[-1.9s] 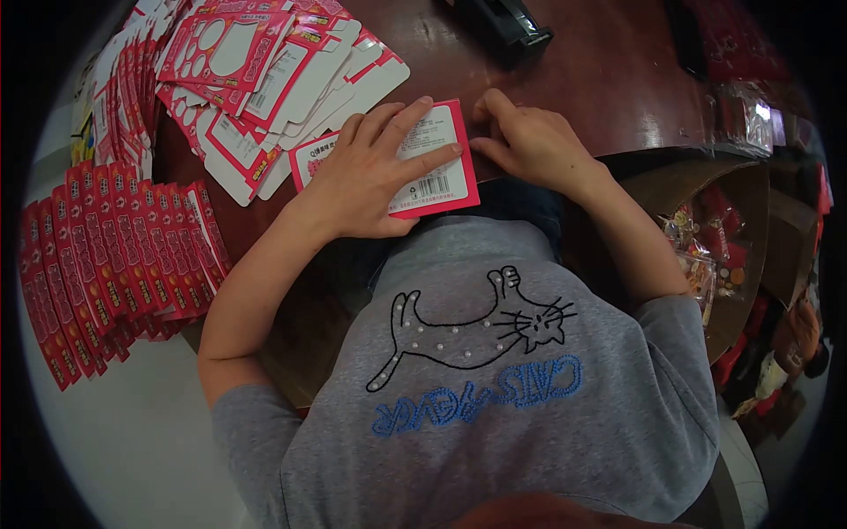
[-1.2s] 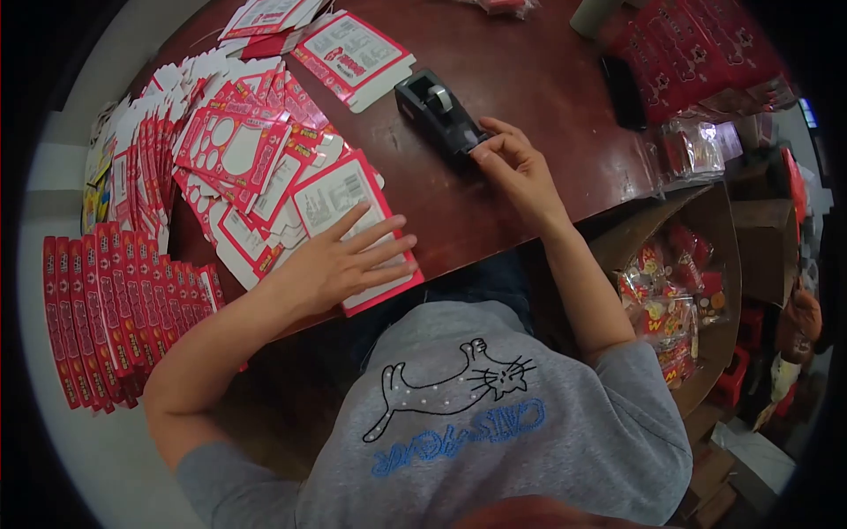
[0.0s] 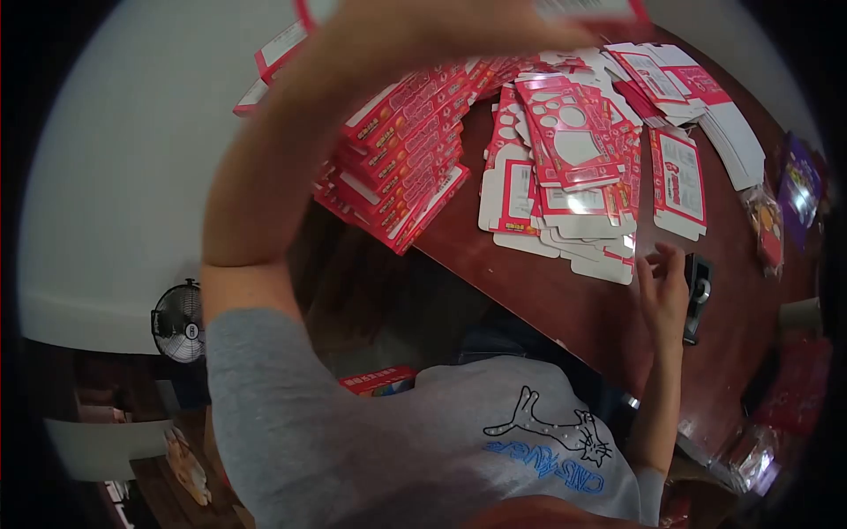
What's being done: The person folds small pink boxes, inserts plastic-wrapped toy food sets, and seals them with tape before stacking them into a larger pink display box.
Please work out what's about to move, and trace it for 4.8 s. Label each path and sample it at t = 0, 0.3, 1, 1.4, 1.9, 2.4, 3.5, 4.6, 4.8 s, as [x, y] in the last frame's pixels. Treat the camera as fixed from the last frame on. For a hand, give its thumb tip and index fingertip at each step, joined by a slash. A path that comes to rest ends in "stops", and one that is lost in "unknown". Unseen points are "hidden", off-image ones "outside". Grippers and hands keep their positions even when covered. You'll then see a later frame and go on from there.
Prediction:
small pink box: [476, 11] [339, 16] stops
small pink box: [566, 130] [568, 131] [608, 215] [596, 291] [608, 337] [584, 341] [579, 337] [561, 246] [563, 246]
plastic-wrapped toy food set: [765, 231] [765, 231] [765, 231] [765, 231] hidden hidden hidden [738, 261] [746, 271]
left hand: [581, 55]/outside outside [597, 201]/[596, 183] [623, 275]/[629, 254] [594, 345]/[597, 342] [593, 304]/[608, 266] [610, 263]/[606, 263] [553, 277]/[603, 230] [558, 272]/[622, 260]
right hand: [640, 263]/[659, 244] [598, 169]/[644, 168] [601, 305]/[607, 275] [653, 299]/[668, 280] [661, 323]/[686, 299] [643, 327]/[642, 304] [653, 293]/[651, 286] [741, 271]/[752, 257] [750, 285]/[763, 267]

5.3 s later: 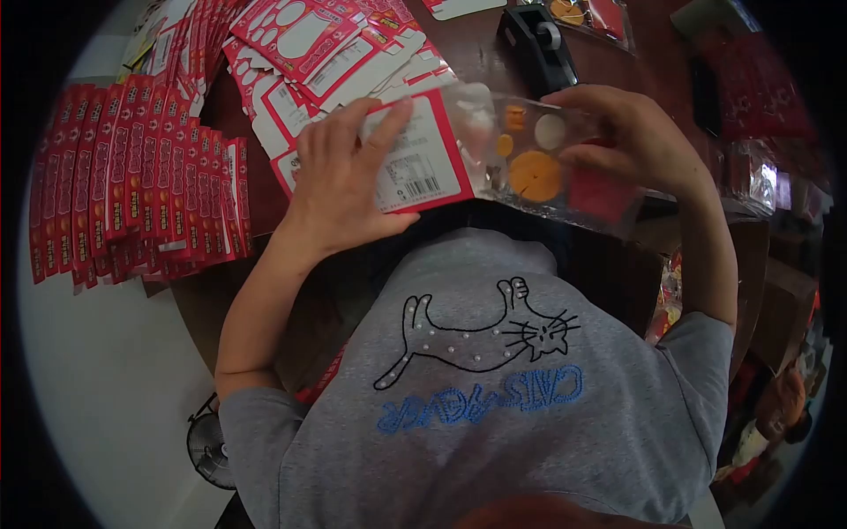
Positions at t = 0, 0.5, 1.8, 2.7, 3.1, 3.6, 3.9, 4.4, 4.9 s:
small pink box: [377, 159] [432, 130] [469, 205] [409, 162] [421, 174] [421, 166] [402, 156] [432, 161] [437, 156]
left hand: [402, 210]/[411, 104] [464, 187]/[384, 69] [439, 164]/[425, 144] [452, 183]/[480, 102] [441, 213]/[496, 167] [443, 206]/[480, 143] [397, 192]/[411, 100] [458, 214]/[510, 169] [460, 216]/[509, 184]
right hand: [571, 155]/[552, 97] [495, 149]/[514, 69] [517, 152]/[507, 134] [574, 117]/[575, 115] [527, 171]/[515, 148] [564, 118]/[581, 115] [571, 92]/[571, 92] [577, 155]/[575, 144] [518, 191]/[532, 173]

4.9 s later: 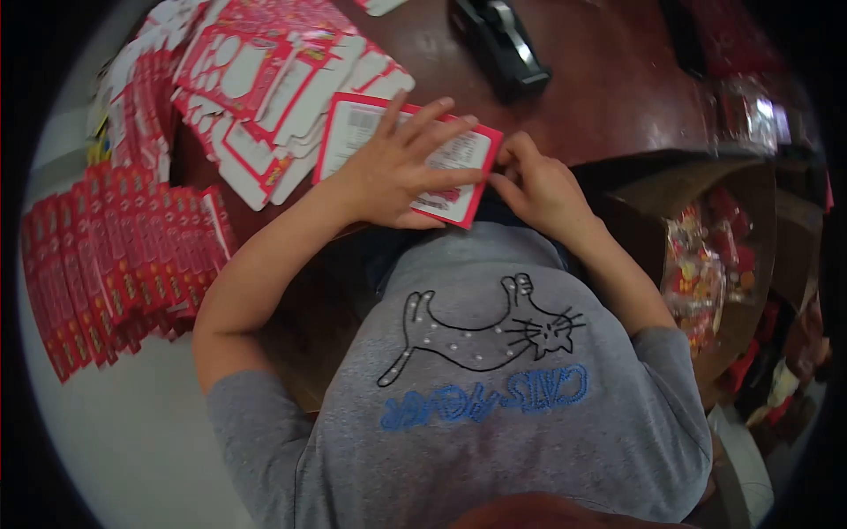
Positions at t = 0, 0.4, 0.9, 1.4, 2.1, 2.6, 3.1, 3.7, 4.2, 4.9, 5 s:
small pink box: [408, 156] [83, 102] hidden [41, 299] stops
small pink box: [238, 66] [238, 66] [226, 69] [203, 107] [412, 157] [418, 184] [415, 193] [406, 196] [382, 180] [337, 130] [325, 177]
plastic-wrapped toy food set: outside outside outside outside outside outside outside outside outside outside [414, 6]
right hand: [496, 180]/[507, 158] [474, 111]/[479, 97] [259, 76]/[287, 25] [290, 132]/[282, 106] [438, 156]/[439, 103] [449, 120]/[441, 77] [444, 114]/[433, 100] [428, 151]/[412, 116] [464, 52]/[440, 6] outside [461, 67]/[451, 57]

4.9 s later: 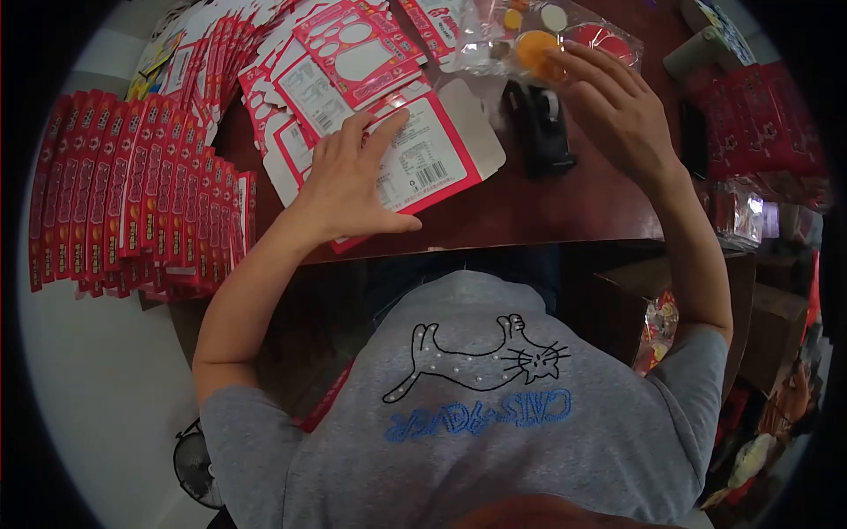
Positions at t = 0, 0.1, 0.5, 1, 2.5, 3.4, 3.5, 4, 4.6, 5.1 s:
small pink box: [397, 161] [374, 198] [318, 264] [355, 242] [453, 252] [429, 220] [424, 216] [419, 217] [404, 192] [437, 187]
plastic-wrapped toy food set: [549, 42] [500, 84] [413, 199] [412, 176] hidden hidden hidden hidden hidden hidden
left hand: [406, 220]/[400, 115] [392, 253]/[366, 148] [332, 311]/[296, 230] [374, 291]/[333, 207] [418, 206]/[414, 189] [457, 250]/[498, 199] [441, 257]/[490, 216] [431, 258]/[475, 216] [387, 236]/[408, 157] [442, 247]/[491, 216]
right hand: [574, 94]/[573, 87] [518, 142]/[514, 133] [448, 246]/[446, 239] [448, 196]/[458, 141] [506, 198]/[498, 182] [573, 182]/[573, 181] [572, 194]/[572, 188] [496, 213]/[491, 189] [568, 159]/[567, 155] [538, 222]/[535, 212]

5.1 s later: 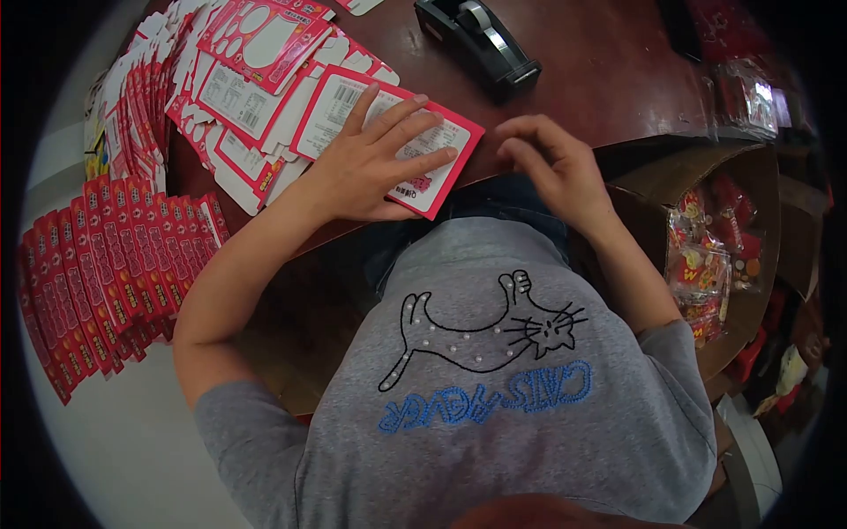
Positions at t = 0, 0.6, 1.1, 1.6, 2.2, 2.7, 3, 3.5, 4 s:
flat small pink box: hidden hidden hidden hidden outside outside [196, 59] [208, 58] [208, 58]
left hand: [411, 204]/[452, 154] [391, 205]/[450, 164] unknown
right hand: [509, 147]/[502, 135] [498, 152]/[526, 129] [541, 57]/[580, 15] outside outside [223, 14]/[216, 3] outside outside outside

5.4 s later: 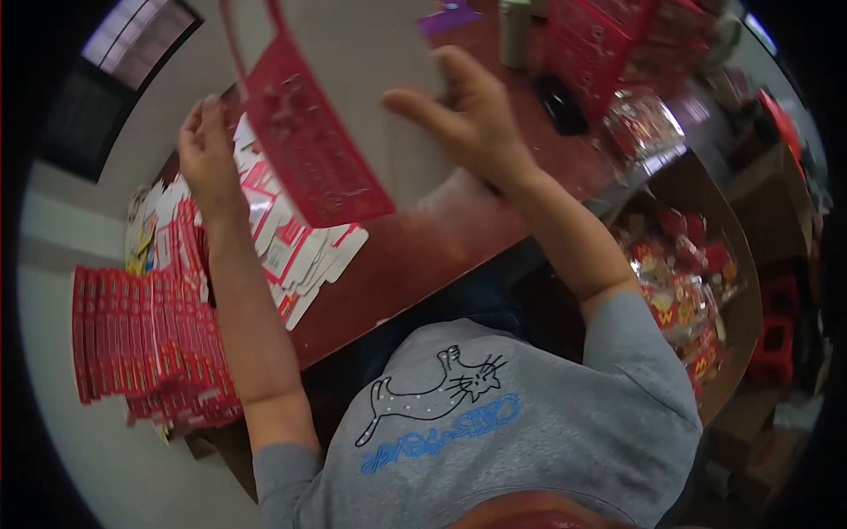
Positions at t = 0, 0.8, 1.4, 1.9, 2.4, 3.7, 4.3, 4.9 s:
large pink display box: [337, 126] [339, 210] [363, 169] [389, 240] [393, 252] [397, 194] [306, 164] [306, 164]
left hand: [201, 102]/[213, 97] [222, 209]/[250, 182] [205, 208]/[230, 173] [251, 285]/[253, 268] [355, 269]/[343, 252] [204, 197]/[207, 150] [224, 357]/[211, 353] [80, 368]/[82, 355]
right hand: [386, 107]/[400, 82] [348, 170]/[276, 157] [481, 148]/[459, 137] [363, 261]/[385, 247] [390, 146]/[384, 126] unknown

